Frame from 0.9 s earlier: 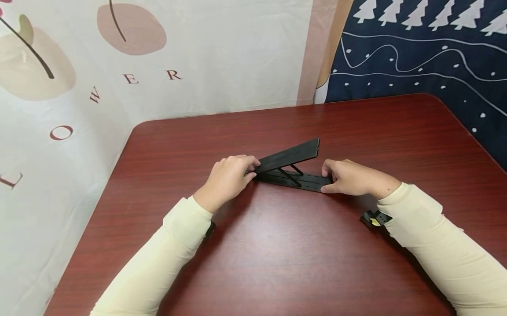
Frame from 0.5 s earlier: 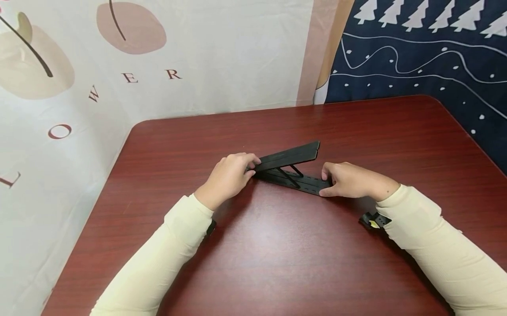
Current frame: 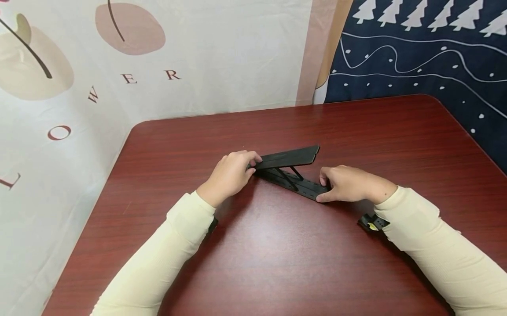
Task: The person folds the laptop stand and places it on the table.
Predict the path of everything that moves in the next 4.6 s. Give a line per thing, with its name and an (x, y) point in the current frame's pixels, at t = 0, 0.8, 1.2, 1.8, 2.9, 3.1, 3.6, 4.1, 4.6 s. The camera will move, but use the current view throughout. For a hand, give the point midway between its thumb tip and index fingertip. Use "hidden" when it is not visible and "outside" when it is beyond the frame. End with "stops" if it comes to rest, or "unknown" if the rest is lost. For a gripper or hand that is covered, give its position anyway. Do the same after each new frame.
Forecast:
black folding laptop stand: (289, 173) (290, 178) (290, 180) (289, 182) (289, 188) stops
left hand: (251, 166) (253, 164) (255, 164) (258, 163) (268, 163) (269, 162) (271, 162) (269, 170) (269, 175)
right hand: (315, 193) (312, 204) (310, 209) (307, 215) (299, 231) (298, 231) (297, 232) (297, 210) (297, 177)

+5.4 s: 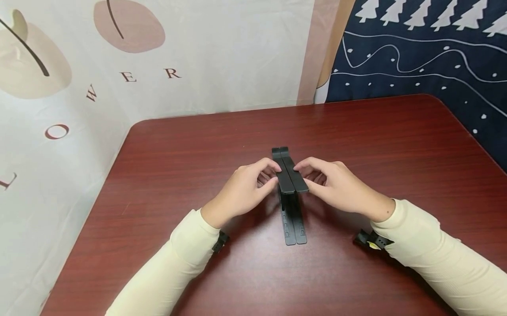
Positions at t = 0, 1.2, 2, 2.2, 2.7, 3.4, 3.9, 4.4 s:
left hand: (271, 177) (272, 177) (273, 176) (273, 178) (273, 182) (273, 190) (276, 196) unknown
right hand: (292, 177) (290, 177) (289, 176) (289, 177) (290, 182) (291, 187) (291, 194) unknown

